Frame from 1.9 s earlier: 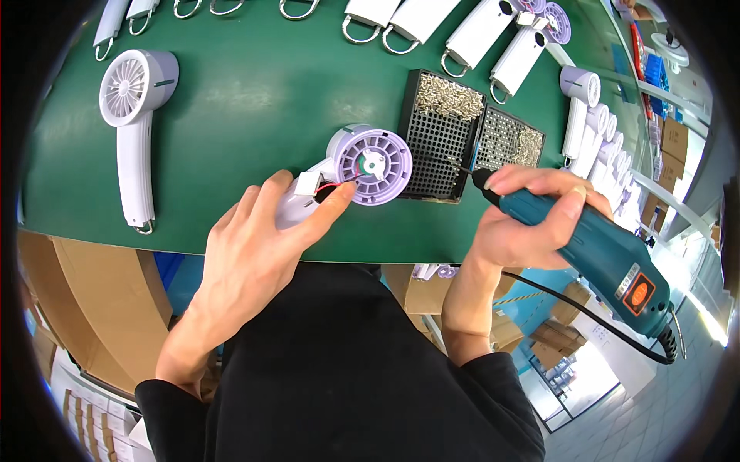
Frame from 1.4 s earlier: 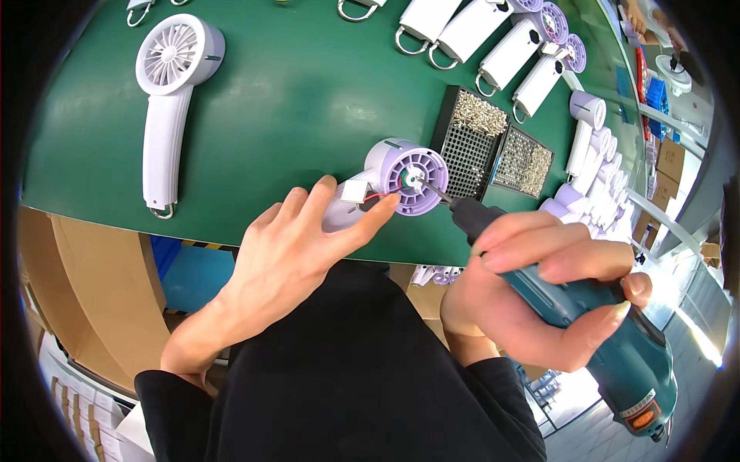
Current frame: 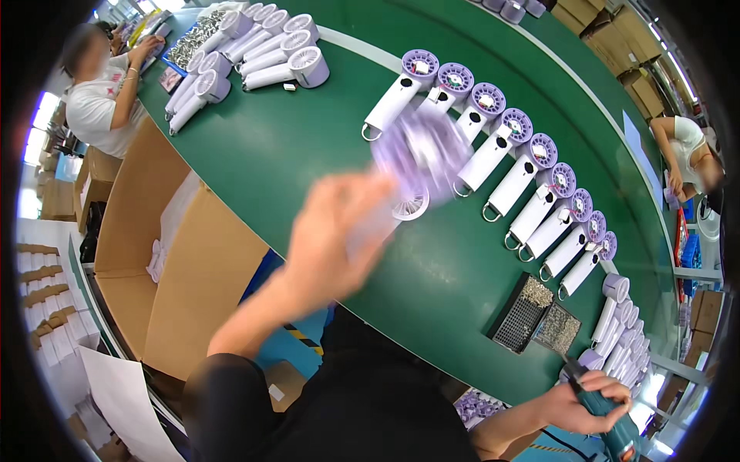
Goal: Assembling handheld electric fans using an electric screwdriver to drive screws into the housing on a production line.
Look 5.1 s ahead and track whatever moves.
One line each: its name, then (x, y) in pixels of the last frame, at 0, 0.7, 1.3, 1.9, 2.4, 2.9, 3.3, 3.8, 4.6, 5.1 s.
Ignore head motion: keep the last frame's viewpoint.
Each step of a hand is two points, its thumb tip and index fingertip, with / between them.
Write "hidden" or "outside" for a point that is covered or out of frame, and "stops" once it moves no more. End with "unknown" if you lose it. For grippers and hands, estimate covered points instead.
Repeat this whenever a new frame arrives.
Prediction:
teal electric screwdriver: (601, 407) (593, 398) (592, 365) (589, 364) (587, 376) (546, 386) (535, 381) (549, 401) (586, 361) (574, 382)
white and purple handheld fan: (393, 191) (380, 87) (429, 132) stops
white and purple handheld fan: (405, 216) (405, 216) (405, 237) (477, 271) (489, 279) (484, 277) (482, 277) (477, 281) (478, 310) (474, 313)
left hand: (382, 223)/(401, 180) (354, 91)/(351, 60) (379, 251)/(359, 237) (447, 302)/(444, 280) (474, 312)/(468, 288) (476, 312)/(470, 286) (478, 315)/(471, 287) (466, 313)/(461, 291) (422, 325)/(459, 310) (423, 332)/(471, 325)
right hand: (623, 408)/(619, 391) (601, 375)/(605, 368) (588, 336)/(592, 337) (589, 337)/(589, 339) (599, 359)/(598, 354) (551, 399)/(566, 367) (532, 383)/(543, 363) (561, 411)/(582, 385) (584, 335)/(587, 336) (601, 389)/(609, 357)

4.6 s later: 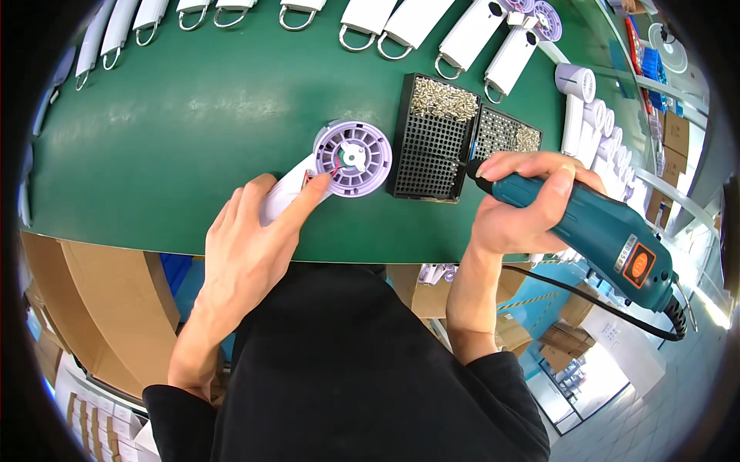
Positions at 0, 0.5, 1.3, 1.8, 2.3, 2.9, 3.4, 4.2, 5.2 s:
teal electric screwdriver: (580, 219) (569, 310) (542, 236) (540, 243) (571, 232) (552, 239) (543, 237) (563, 303) (484, 273)
white and purple handheld fan: (310, 180) (331, 189) (337, 195) (333, 191) (326, 188) (337, 191) (338, 192) (338, 188) (339, 182)
left hand: (288, 219)/(316, 178) (292, 228)/(347, 193) (297, 232)/(345, 198) (294, 230)/(344, 195) (293, 227)/(347, 191) (296, 230)/(351, 192) (300, 233)/(348, 196) (298, 229)/(351, 190) unknown
right hand: (565, 169)/(570, 169) (629, 337)/(653, 265) (558, 177)/(560, 140) (499, 173)/(529, 150) (509, 152)/(528, 134) (570, 380)/(593, 123) (591, 383)/(562, 133) (592, 439)/(646, 247) (546, 434)/(568, 157)

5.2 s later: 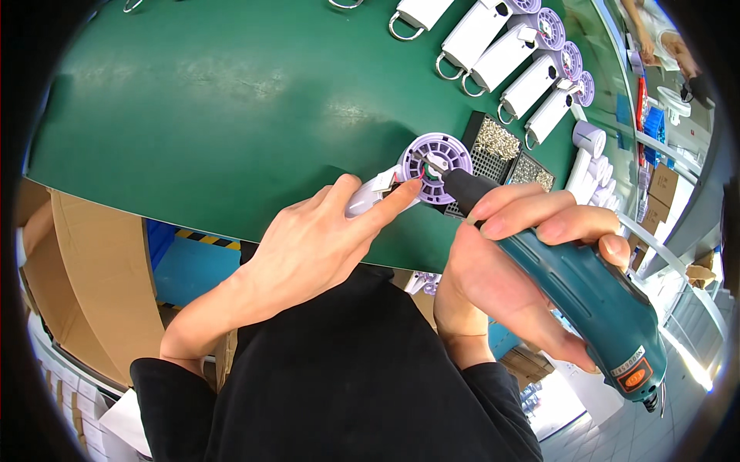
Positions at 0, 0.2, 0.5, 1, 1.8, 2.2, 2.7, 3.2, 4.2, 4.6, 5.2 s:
teal electric screwdriver: (567, 283) (567, 291) (571, 321) (559, 325) (543, 322) (543, 318) (544, 319) (583, 285) (586, 310) (573, 307) (558, 291)
white and purple handheld fan: (391, 190) (391, 189) (391, 195) (390, 195) (392, 197) (391, 197) (389, 194) (388, 189) (395, 201) stops
right hand: (584, 390)/(633, 239) (584, 397)/(638, 253) (588, 408)/(631, 303) (574, 395)/(610, 298) (550, 404)/(586, 281) (549, 325)/(559, 276) (549, 335)/(560, 275) (598, 264)/(599, 254) (618, 322)/(627, 282) (610, 342)/(630, 273) (565, 262)/(564, 232)

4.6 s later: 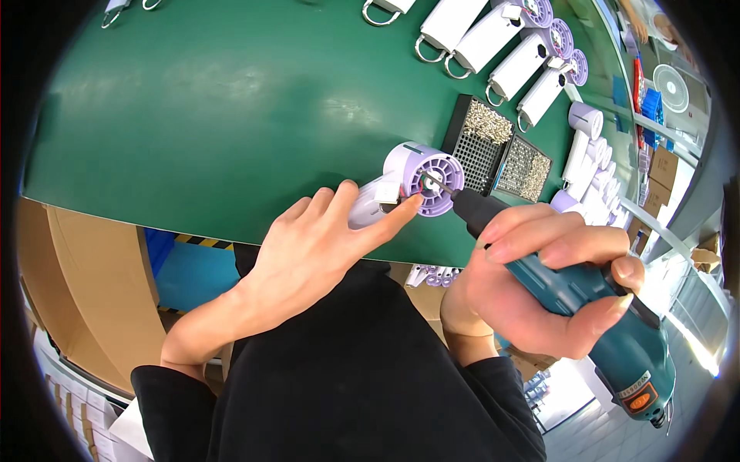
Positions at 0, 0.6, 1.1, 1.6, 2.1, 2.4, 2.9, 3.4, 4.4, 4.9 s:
teal electric screwdriver: (572, 298) (554, 281) (552, 348) (547, 374) (589, 344) (589, 332) (589, 330) (591, 324) (593, 320) (594, 318)
white and purple handheld fan: (384, 194) (385, 194) (397, 200) (393, 193) (401, 216) (398, 217) (395, 214) (393, 207) stops
left hand: (349, 227)/(408, 198) (351, 228)/(411, 196) (356, 239)/(419, 218) (346, 233)/(419, 211) (323, 221)/(433, 253) (362, 229)/(433, 257) (357, 230)/(428, 253) (346, 222)/(423, 243) (319, 210)/(421, 236) (321, 210)/(422, 239)
right hand: (615, 336)/(636, 258) (559, 248)/(559, 214) (585, 405)/(617, 346) (562, 437)/(601, 393) (603, 393)/(620, 357) (608, 377)/(622, 344) (612, 371)/(625, 337) (615, 362)/(627, 326) unknown

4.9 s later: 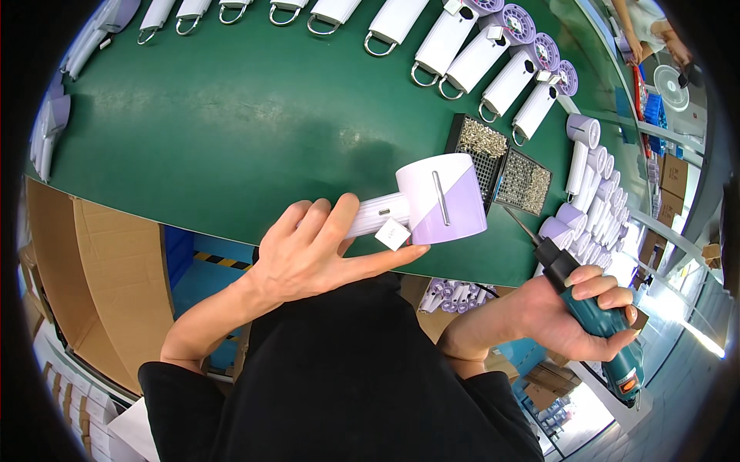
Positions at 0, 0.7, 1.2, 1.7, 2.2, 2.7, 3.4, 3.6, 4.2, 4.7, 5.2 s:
teal electric screwdriver: (595, 314) (596, 311) (595, 309) (590, 302) (593, 293) (583, 292) (532, 304) (504, 284) (515, 235) (505, 229) (544, 302)
white and purple handheld fan: (393, 210) (390, 206) (374, 194) (366, 175) (356, 149) (342, 110) (565, 124) (547, 113) (537, 94) (538, 91) (558, 120)
left hand: (331, 217)/(421, 241) (327, 217)/(417, 238) (356, 238)/(384, 196) (344, 211)/(344, 144) (314, 160)/(354, 133) (339, 174)/(314, 90) (549, 141)/(559, 133) (537, 131)/(547, 120) (524, 109)/(540, 100) (519, 111)/(538, 99) (472, 94)/(481, 58)
right hand: (627, 344)/(633, 306) (626, 339)/(631, 302) (626, 336)/(631, 299) (625, 325)/(626, 289) (626, 312)/(626, 278) (588, 266)/(584, 256) (522, 258)/(534, 263) (499, 243)/(514, 252) (505, 228)/(532, 227) (497, 222)/(516, 221) (537, 264)/(528, 265)

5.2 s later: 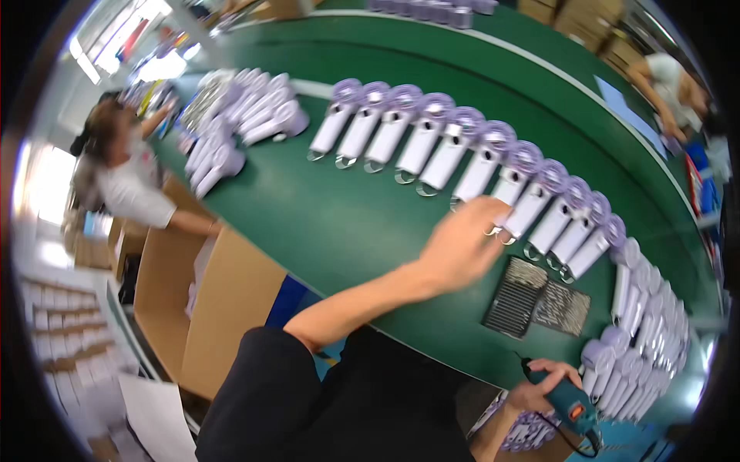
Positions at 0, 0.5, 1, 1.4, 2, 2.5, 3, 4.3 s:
teal electric screwdriver: (563, 398) (553, 387) (591, 405) (583, 358) (580, 350) (558, 376) (520, 360) (508, 365)
white and purple handheld fan: (217, 172) (210, 179) (240, 200) (379, 242) (443, 271) (460, 269) stops
left hand: (497, 235)/(500, 211) (218, 187)/(205, 170) (256, 206)/(242, 198) (373, 252)/(378, 246) (445, 296)/(444, 275) (468, 297)/(462, 267) stops
right hand: (558, 364)/(552, 367) (550, 357)/(553, 358) (590, 374)/(576, 369) (589, 330)/(597, 327) (575, 321)/(579, 325) (576, 371)/(586, 348) (526, 357)/(543, 340) (491, 365)/(520, 348)

